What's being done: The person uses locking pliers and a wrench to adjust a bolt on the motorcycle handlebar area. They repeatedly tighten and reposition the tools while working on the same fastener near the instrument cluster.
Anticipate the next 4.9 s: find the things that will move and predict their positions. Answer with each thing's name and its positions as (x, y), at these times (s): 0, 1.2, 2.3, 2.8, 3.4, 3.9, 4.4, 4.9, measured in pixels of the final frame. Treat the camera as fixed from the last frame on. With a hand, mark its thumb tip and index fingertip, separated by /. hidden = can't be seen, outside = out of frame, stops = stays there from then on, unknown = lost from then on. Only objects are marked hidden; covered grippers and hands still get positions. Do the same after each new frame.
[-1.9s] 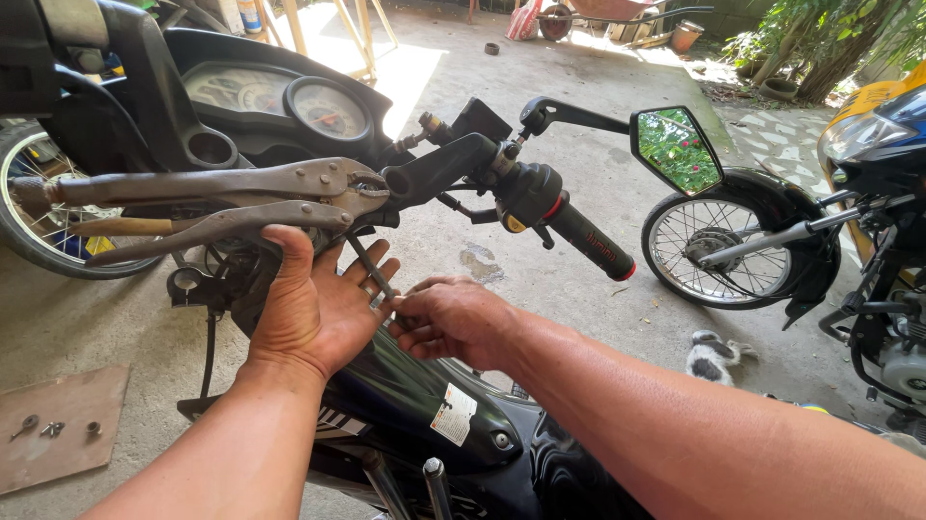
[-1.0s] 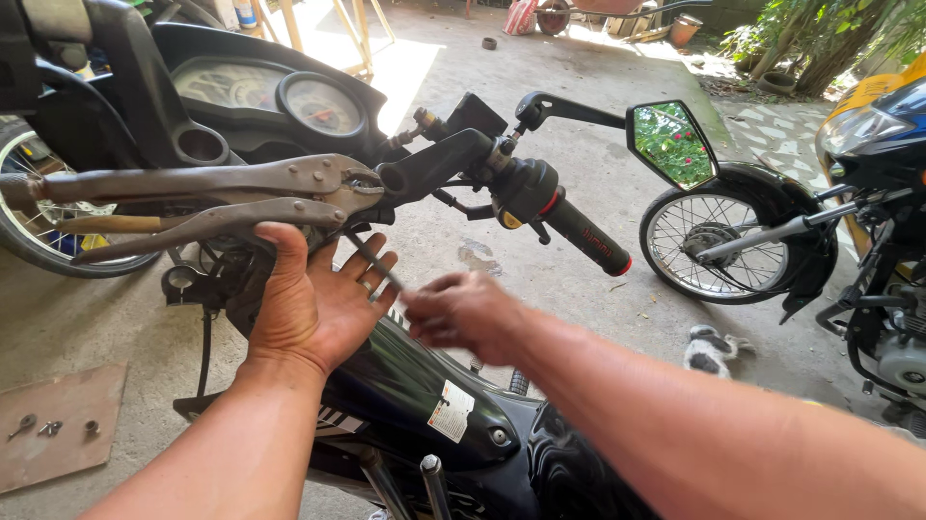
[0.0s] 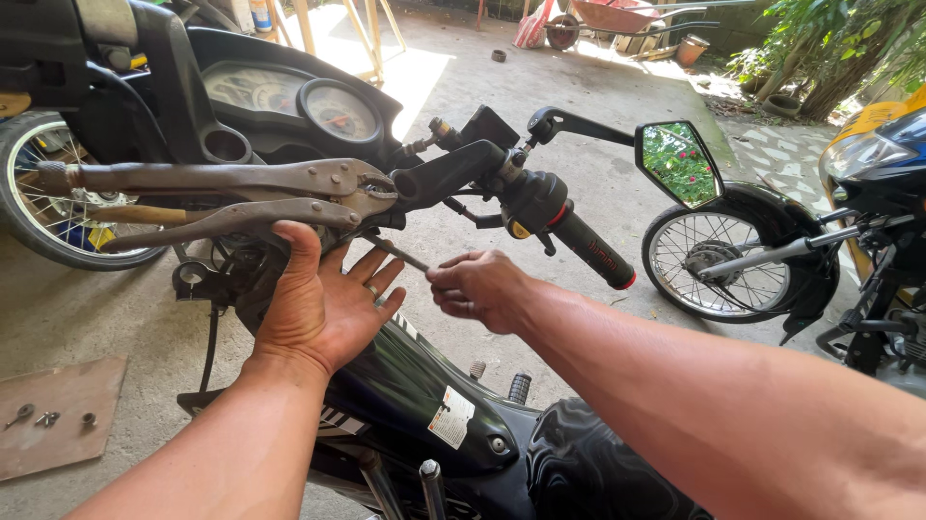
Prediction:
small metal wrench: (407, 257) (417, 254) (414, 256) (421, 242) (371, 281) (381, 279) (417, 242) (381, 278)
right hand: (427, 274)/(431, 276) (448, 265)/(445, 261) (446, 271)/(439, 268) (449, 253)/(445, 243) (392, 317)/(386, 316) (402, 307)/(400, 319) (440, 247)/(440, 243) (408, 320)/(412, 319)

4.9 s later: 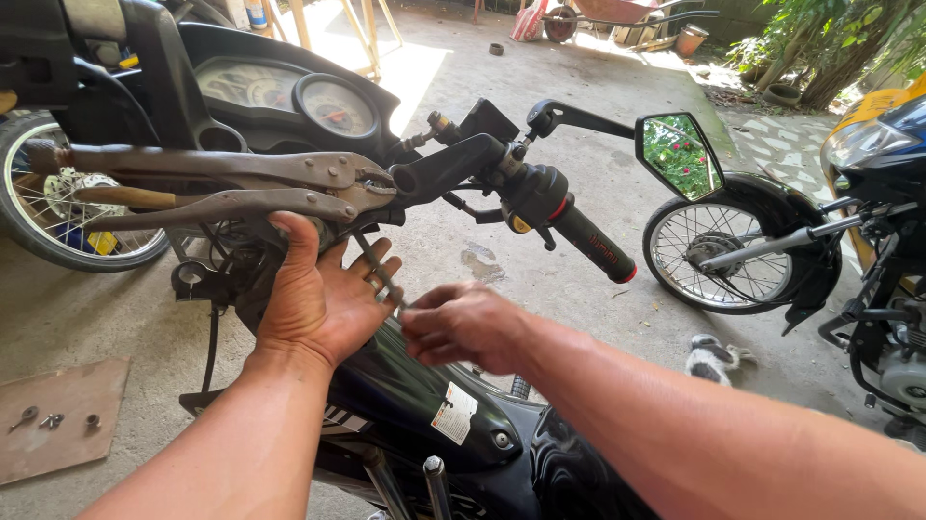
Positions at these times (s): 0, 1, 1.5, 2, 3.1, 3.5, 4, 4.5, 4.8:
small metal wrench: (380, 273) (379, 271) (375, 276) (414, 244) (374, 277) (379, 273) (420, 239) (374, 276) (370, 281)
right hand: (408, 314)/(412, 313) (396, 303)/(395, 305) (389, 302)/(390, 317) (439, 253)/(444, 249) (390, 314)/(390, 313) (400, 304)/(397, 311) (450, 244)/(450, 240) (400, 311)/(402, 311) (389, 314)/(383, 323)

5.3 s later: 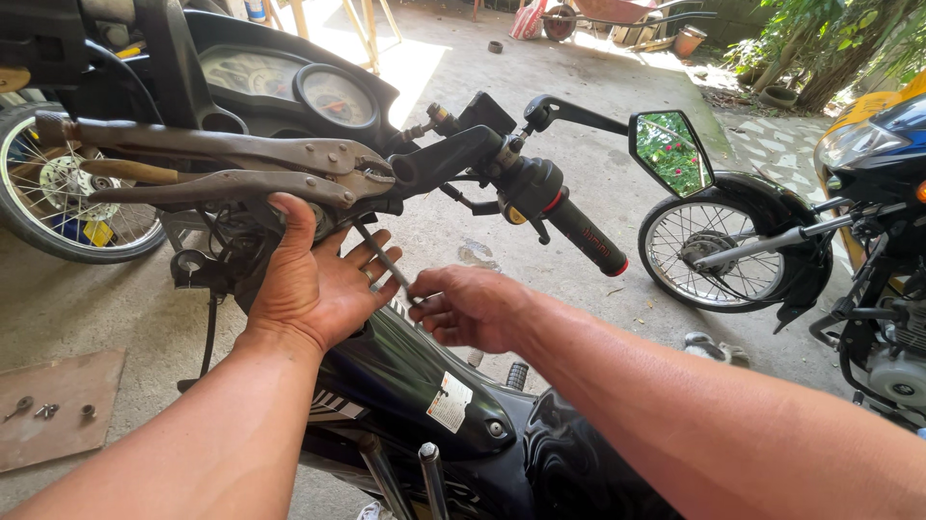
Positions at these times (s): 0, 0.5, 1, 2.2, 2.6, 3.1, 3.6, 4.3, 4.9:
small metal wrench: (388, 263) (417, 225) (369, 269) (380, 261) (389, 259) (415, 230) (376, 265) (385, 259) (389, 253)
right hand: (413, 285)/(411, 296) (449, 229)/(445, 225) (398, 298)/(395, 302) (399, 284)/(389, 294) (411, 284)/(403, 283) (440, 236)/(439, 236) (393, 291)/(389, 296) (407, 280)/(394, 292) (419, 277)/(417, 279)

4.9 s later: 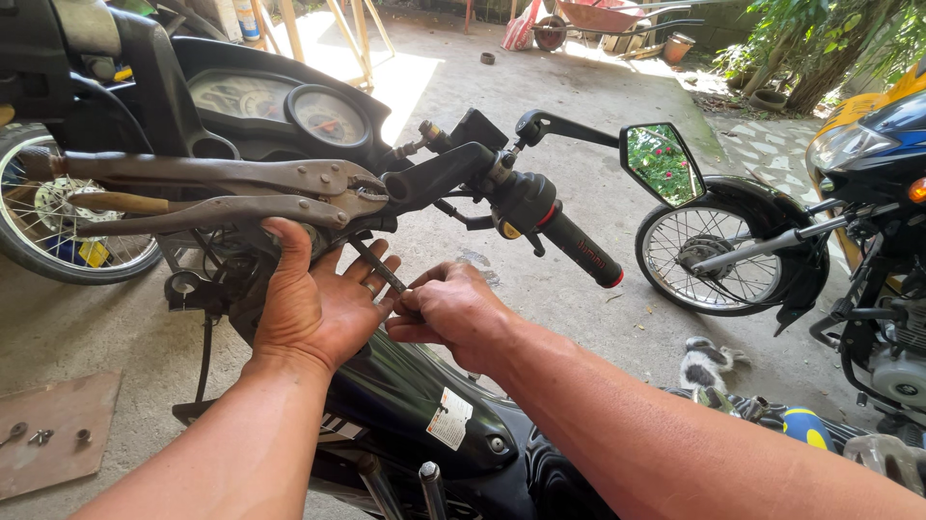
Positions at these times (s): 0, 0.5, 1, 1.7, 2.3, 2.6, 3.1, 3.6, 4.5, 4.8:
small metal wrench: (382, 270) (385, 269) (398, 283) (420, 253) (400, 265) (390, 271) (374, 280) (375, 277) (374, 289) (376, 286)
left hand: (264, 225)/(360, 229) (268, 225)/(357, 227) (267, 230)/(364, 228) (274, 222)/(351, 255) (285, 208)/(346, 239) (300, 205)/(346, 229) (316, 199)/(343, 227) stops
right hand: (412, 293)/(410, 295) (412, 287)/(397, 292) (423, 303)/(401, 300) (406, 247)/(387, 267) (353, 231)/(351, 241) (343, 237)/(348, 233) (357, 233)/(372, 236) (360, 230)/(378, 235) (354, 230)/(363, 236) (363, 228)/(373, 236)

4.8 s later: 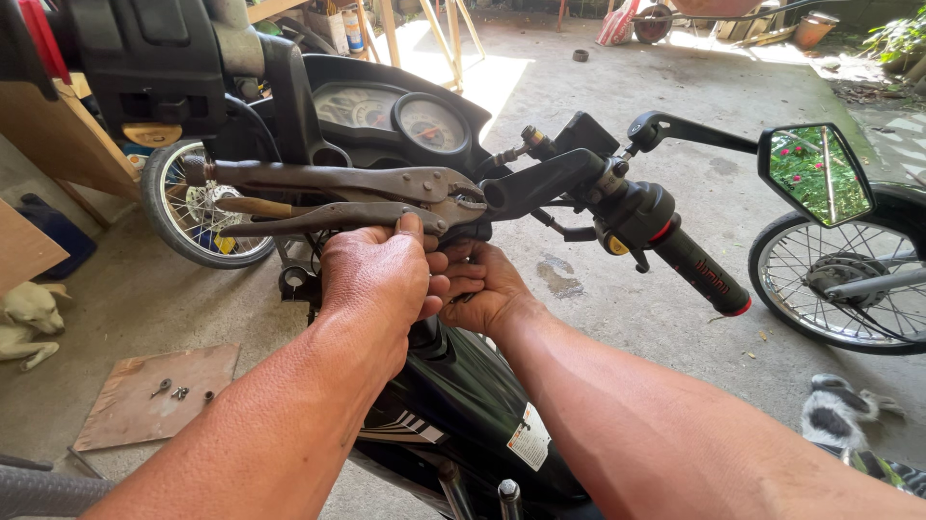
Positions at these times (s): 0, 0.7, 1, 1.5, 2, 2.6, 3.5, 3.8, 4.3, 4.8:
right hand: (453, 239)/(463, 248) (452, 240)/(445, 248) (449, 241)/(447, 248) (450, 245)/(454, 249) (443, 242)/(447, 245) (443, 237)/(442, 245) (447, 240)/(451, 241) (453, 240)/(450, 246) stops

